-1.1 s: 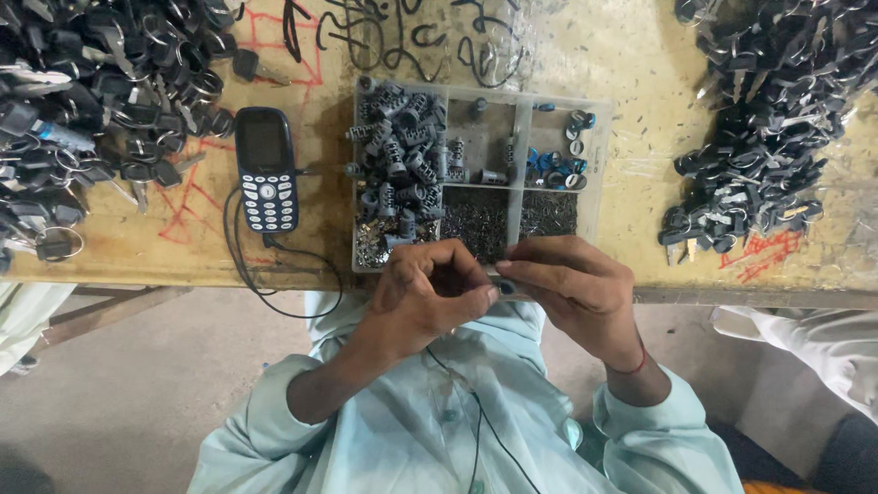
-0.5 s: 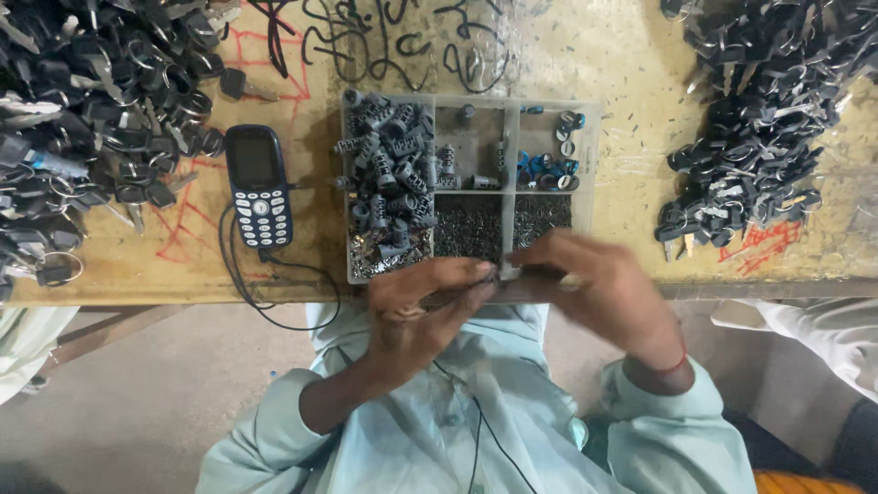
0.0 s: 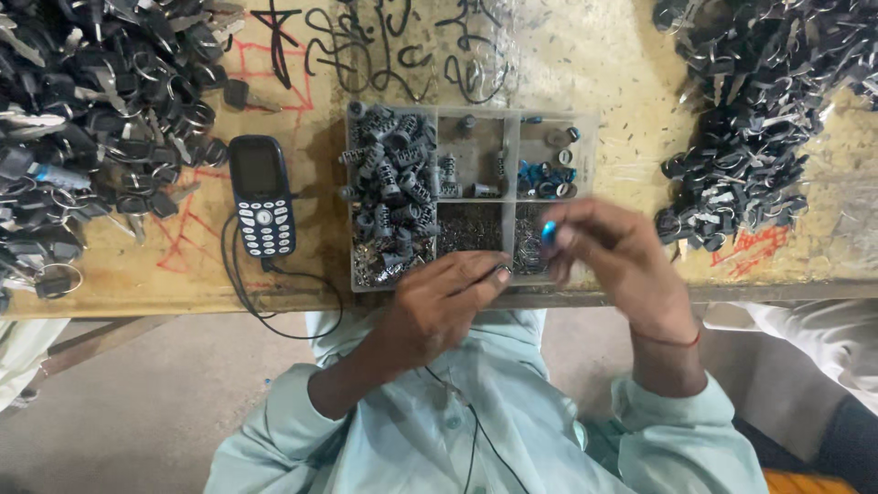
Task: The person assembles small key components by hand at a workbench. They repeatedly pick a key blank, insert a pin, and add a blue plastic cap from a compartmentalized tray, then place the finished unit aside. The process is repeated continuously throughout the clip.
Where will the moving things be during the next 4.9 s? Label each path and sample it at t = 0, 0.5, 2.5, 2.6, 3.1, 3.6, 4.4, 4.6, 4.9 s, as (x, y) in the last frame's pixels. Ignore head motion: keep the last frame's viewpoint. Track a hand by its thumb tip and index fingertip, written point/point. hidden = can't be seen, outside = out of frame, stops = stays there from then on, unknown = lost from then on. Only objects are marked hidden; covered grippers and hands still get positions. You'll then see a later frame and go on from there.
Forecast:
grey lock cylinder: (502, 269) hidden (489, 283) (494, 286) (493, 291) (497, 295) (505, 326) (657, 238) (617, 198)
blue cap: (549, 233) (514, 284) (493, 284) (498, 287) (495, 294) (497, 295) (573, 242) (593, 228) (623, 206)
pair of black-headed keys: hidden hidden (642, 210) (642, 210) (628, 213) (631, 224) (656, 233) (664, 235) (625, 229)
heap of black-headed keys: (748, 130) (748, 130) (717, 161) (720, 166) (733, 147) stops
left hand: (490, 295)/(498, 279) (493, 315)/(494, 303) (481, 294)/(494, 272) (486, 298)/(499, 276) (482, 301)/(496, 281) (489, 301)/(500, 282) (509, 335)/(513, 310) (483, 310)/(478, 277) (405, 294)/(414, 274)
right hand: (560, 236)/(545, 215) (527, 298)/(528, 285) (674, 43)/(702, 8) (709, 86)/(732, 66) (606, 221)/(623, 188) (614, 234)/(623, 220) (531, 333)/(510, 277) (657, 244)/(676, 200) (516, 251)/(515, 235)

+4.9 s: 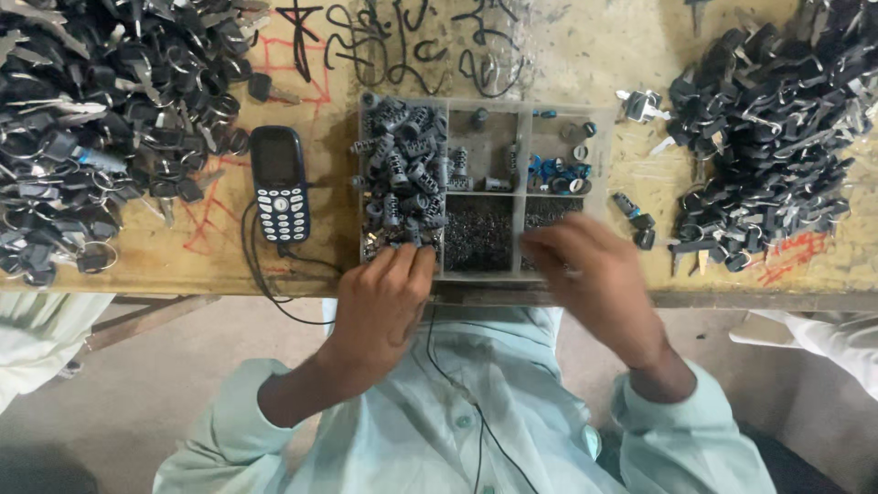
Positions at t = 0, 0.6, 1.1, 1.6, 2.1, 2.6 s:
left hand: (414, 288)/(423, 268) (430, 278)/(425, 257) (486, 279)/(492, 266) (489, 280)/(487, 272) (488, 284)/(494, 267) (474, 275)/(478, 263)
right hand: (527, 248)/(526, 232) (496, 254)/(495, 239) (516, 278)/(509, 274) (510, 284)/(512, 274) stops

